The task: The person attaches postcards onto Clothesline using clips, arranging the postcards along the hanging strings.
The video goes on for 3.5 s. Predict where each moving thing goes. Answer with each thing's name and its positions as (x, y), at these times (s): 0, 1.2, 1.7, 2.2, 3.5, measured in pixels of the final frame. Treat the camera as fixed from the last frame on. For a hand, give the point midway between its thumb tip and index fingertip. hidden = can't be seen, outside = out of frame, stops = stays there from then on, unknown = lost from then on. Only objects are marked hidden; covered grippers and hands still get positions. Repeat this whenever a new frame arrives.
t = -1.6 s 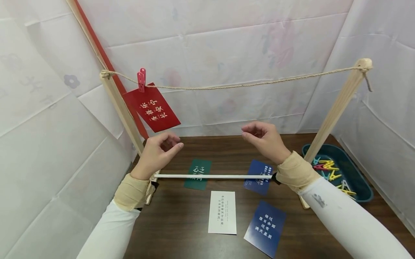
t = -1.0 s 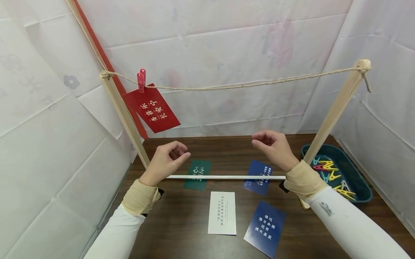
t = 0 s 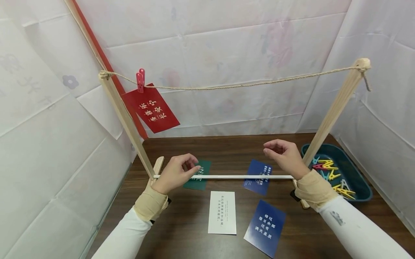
left hand: (193, 169) (207, 188) (210, 194) (213, 196) (215, 205)
right hand: (259, 149) (275, 158) (284, 161) (295, 163) (310, 167)

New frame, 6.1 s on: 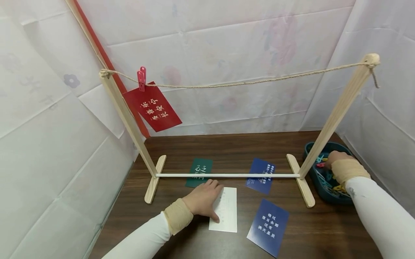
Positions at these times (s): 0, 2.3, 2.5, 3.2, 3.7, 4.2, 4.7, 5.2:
white postcard: (224, 209) (218, 193) (218, 190) (214, 177) (212, 169) (208, 160) (204, 153) (200, 145)
left hand: (216, 205) (208, 180) (207, 178) (203, 167) (200, 159) (196, 151) (191, 144) (186, 135)

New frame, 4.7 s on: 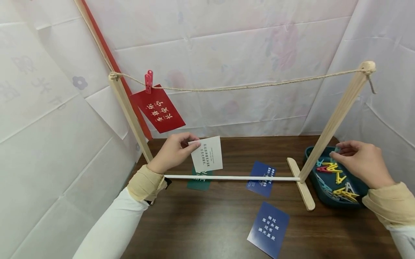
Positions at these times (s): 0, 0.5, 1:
white postcard: (207, 154) (203, 146) hidden
left hand: (194, 146) (190, 136) unknown

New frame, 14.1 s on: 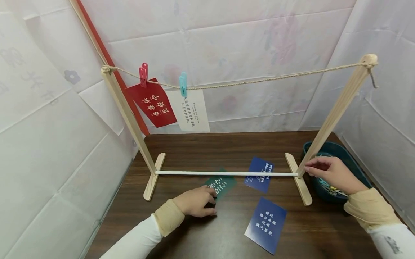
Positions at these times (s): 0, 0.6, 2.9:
green postcard: (218, 185) (221, 193) (221, 193)
left hand: (209, 210) (205, 216) (209, 199)
right hand: (302, 168) (312, 171) (314, 171)

